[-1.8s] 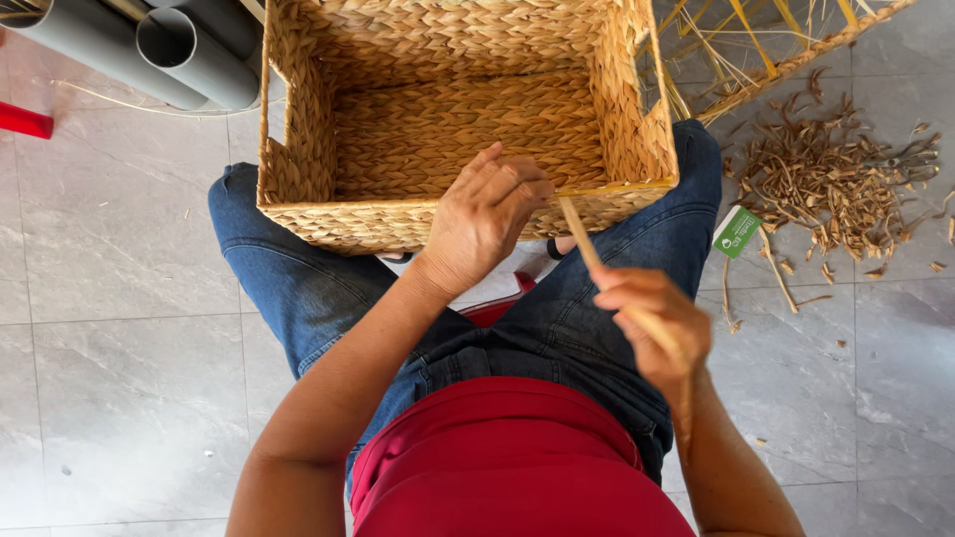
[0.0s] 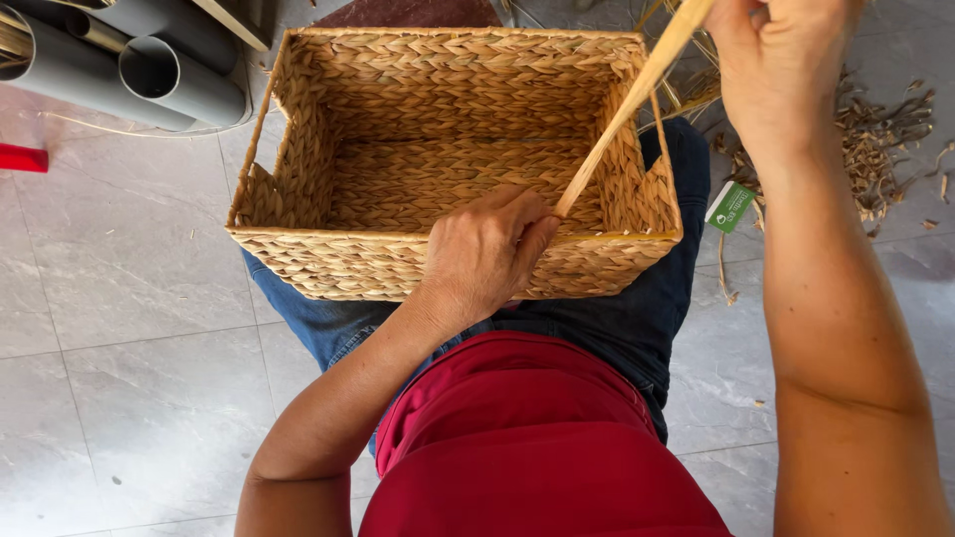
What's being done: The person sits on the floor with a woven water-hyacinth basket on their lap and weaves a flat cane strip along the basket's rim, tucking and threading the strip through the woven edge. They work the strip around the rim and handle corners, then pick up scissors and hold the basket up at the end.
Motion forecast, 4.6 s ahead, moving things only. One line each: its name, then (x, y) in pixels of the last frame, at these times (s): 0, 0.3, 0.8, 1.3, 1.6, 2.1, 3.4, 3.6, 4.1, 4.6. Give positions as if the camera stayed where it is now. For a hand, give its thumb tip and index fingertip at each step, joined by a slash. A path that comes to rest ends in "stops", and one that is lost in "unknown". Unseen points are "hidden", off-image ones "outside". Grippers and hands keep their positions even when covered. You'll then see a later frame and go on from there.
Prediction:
flat tan cane strip: (649, 75) (639, 71) (607, 80) (565, 168) (560, 216) (574, 382) (593, 80) (667, 74) (652, 103) (647, 102)
left hand: (556, 221)/(539, 222) (549, 247)/(539, 232) (553, 250)/(540, 231) (552, 232)/(546, 226) (550, 230)/(537, 224) (550, 233)/(537, 234) (554, 252)/(553, 233) (567, 258)/(563, 229) (569, 262)/(557, 244) (567, 261)/(545, 239)
right hand: outside (665, 28)/(627, 84) (614, 48)/(590, 92) (616, 218)/(622, 178) (567, 269)/(570, 262) (576, 308)/(561, 278) outside/(608, 9) (701, 13)/(695, 15) (660, 60)/(635, 98) (654, 67)/(631, 107)

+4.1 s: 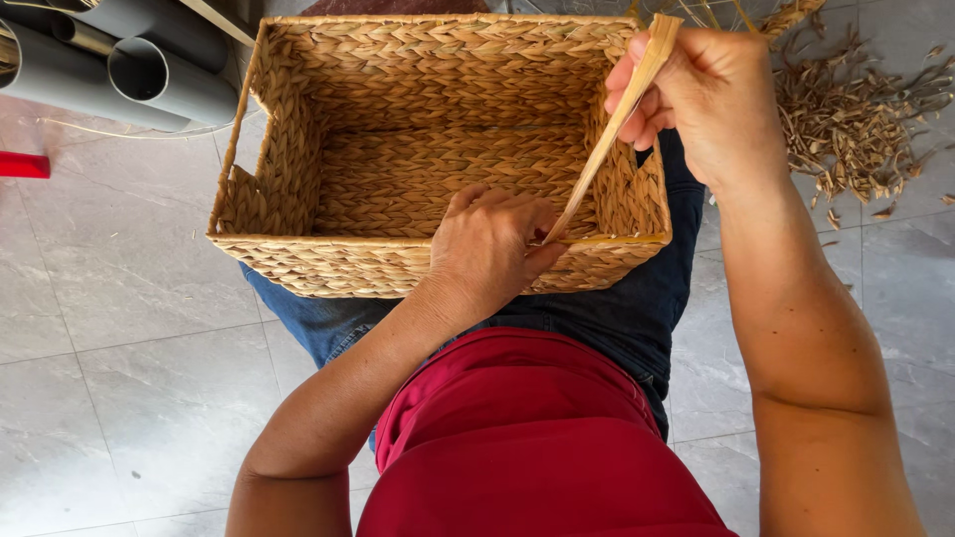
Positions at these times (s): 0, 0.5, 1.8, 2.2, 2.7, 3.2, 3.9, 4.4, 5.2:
flat tan cane strip: (639, 82) (634, 82) (571, 260) (655, 383) (683, 366) (722, 238) (699, 77) (629, 123) (580, 152)
left hand: (559, 252)/(546, 233) (557, 250)/(535, 229) (547, 223)/(538, 221) (551, 222)/(538, 223) (545, 248)/(554, 230) (547, 255)/(560, 238) (558, 248)/(554, 234) (561, 250)/(551, 234) (563, 239)/(545, 233)
right hand: (645, 36)/(621, 78) (639, 44)/(618, 87) (572, 280)/(583, 274) (652, 305)/(629, 293) (601, 321)/(595, 306) (686, 184)/(670, 177) (736, 14)/(703, 31) (633, 82)/(611, 113) (569, 284)/(574, 273)

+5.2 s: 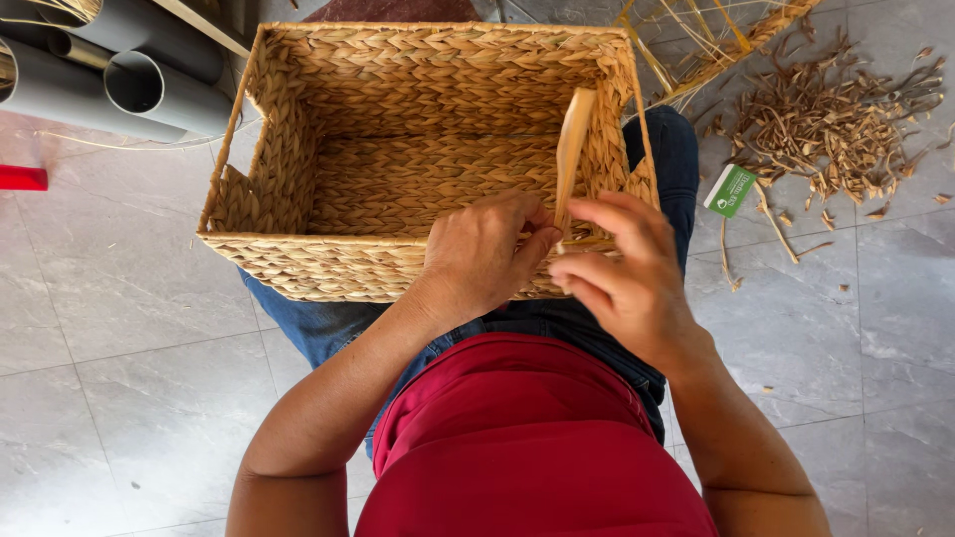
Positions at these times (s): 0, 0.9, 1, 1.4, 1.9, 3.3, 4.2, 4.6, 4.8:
flat tan cane strip: (570, 149) (736, 337) (752, 338) (601, 80) (639, 99) (588, 186) (636, 387) (657, 399) (626, 407)
left hand: (555, 236)/(538, 231) (551, 251)/(553, 234) (547, 254)/(558, 239) (561, 244)/(555, 226) (572, 255)/(566, 224) (562, 239)/(553, 234) (563, 234)/(547, 230) (555, 263)/(566, 242) (547, 264)/(573, 243)
right hand: (561, 280)/(566, 269) (666, 286)/(646, 270) (669, 291)/(645, 277) (581, 134)/(572, 119) (674, 42)/(670, 23) (640, 197)/(658, 168) (595, 301)/(588, 290) (601, 353)/(598, 339) (575, 357)/(571, 338)

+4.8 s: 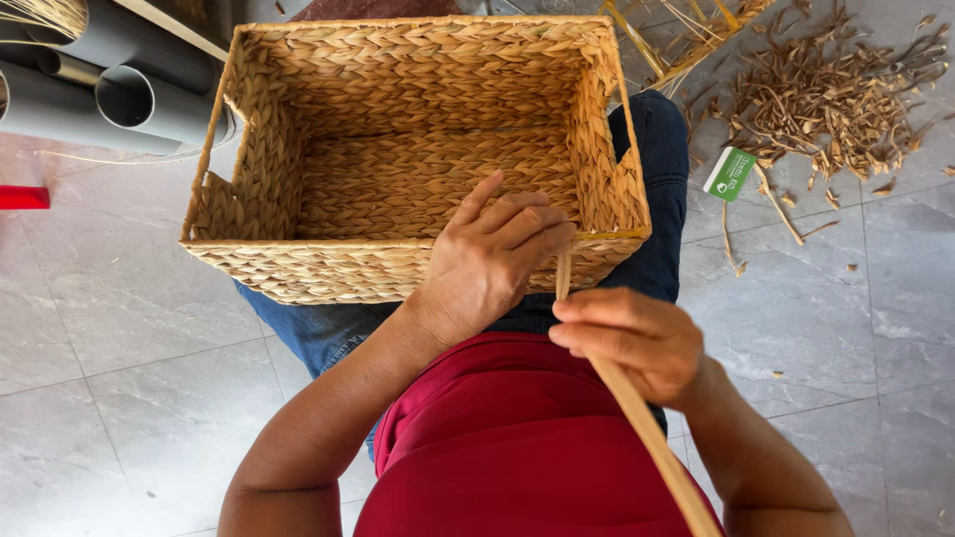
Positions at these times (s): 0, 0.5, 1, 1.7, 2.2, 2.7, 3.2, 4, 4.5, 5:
flat tan cane strip: (627, 397) (590, 83) (636, 134) (594, 153) (607, 149) (602, 168) (596, 176) (760, 330) (763, 256) (604, 91)
left hand: (541, 253)/(566, 230) (566, 245)/(554, 219) (559, 249)/(551, 229) (559, 249)/(547, 225) (559, 250)/(551, 228) (569, 234)/(559, 226) (566, 232)/(553, 226) (565, 246)/(562, 229) (567, 240)/(566, 223) (572, 202)/(558, 196)
right hand: (573, 348)/(568, 328) (614, 41)/(590, 3) (666, 63)/(641, 88) (605, 102)/(583, 123) (623, 99)/(599, 127) (651, 138)/(672, 92) (577, 257)/(585, 251) (662, 291)/(650, 286) (632, 242)/(621, 238) (633, 56)/(596, 36)

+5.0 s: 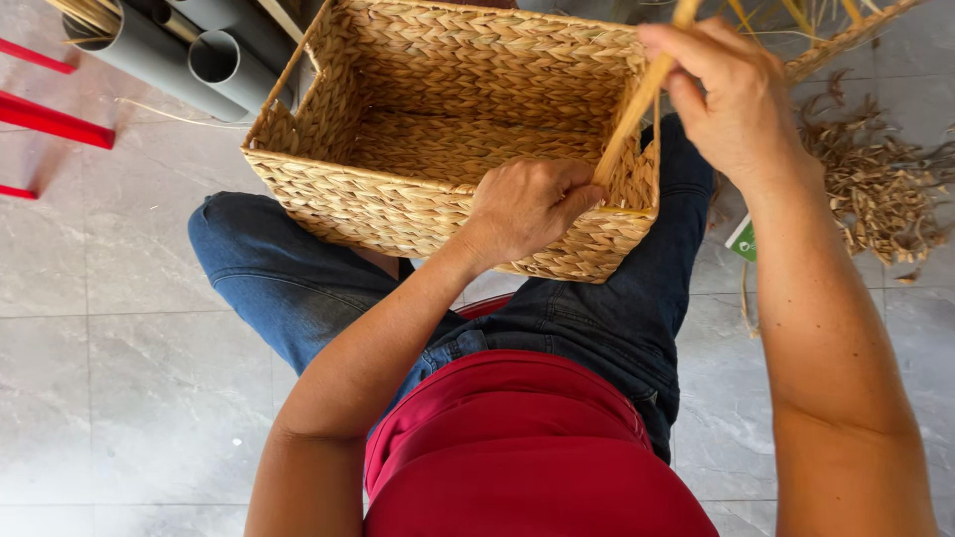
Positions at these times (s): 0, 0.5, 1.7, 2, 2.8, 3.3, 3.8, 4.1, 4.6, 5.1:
flat tan cane strip: (646, 92) (674, 119) (640, 144) (646, 144) (639, 148) (657, 335) (682, 364) (608, 376) (671, 53) (671, 130)
left hand: (601, 195)/(588, 192) (599, 218)/(590, 199) (598, 220)/(592, 195) (598, 219)/(588, 193) (602, 193)/(586, 193) (607, 191)/(588, 190) (597, 214)/(604, 198) (585, 227)/(604, 204) (611, 208)/(602, 195) (601, 216)/(596, 200)
right hand: (677, 66)/(647, 39) (707, 65)/(674, 85) (632, 160)/(622, 144) (642, 146)/(635, 143) (615, 220)/(619, 214) (667, 302)/(679, 267) (635, 304)/(631, 291) (569, 295)/(564, 274) (666, 67)/outside (699, 86)/(670, 101)

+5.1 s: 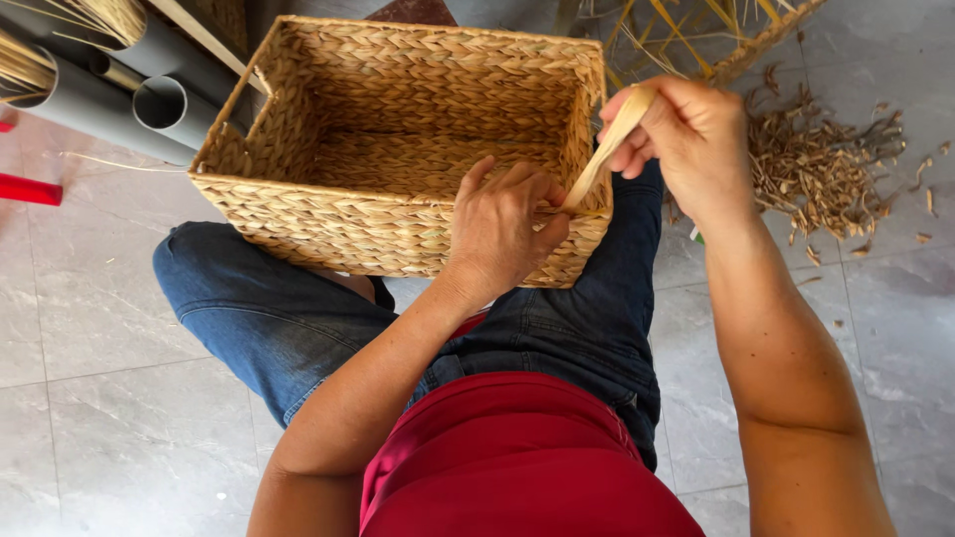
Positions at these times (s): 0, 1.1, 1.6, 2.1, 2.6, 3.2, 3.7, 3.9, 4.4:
flat tan cane strip: (618, 131) (588, 145) (590, 144) (601, 150) (591, 150) (578, 153) (575, 155) (585, 168) (586, 146)
right hand: (637, 88)/(613, 104) (590, 117)/(583, 132) (589, 137)/(577, 139) (592, 175)/(579, 163) (573, 191)/(564, 179) (565, 200)/(555, 181) (571, 203)/(558, 182) (573, 208)/(561, 195) (606, 189)/(612, 170)

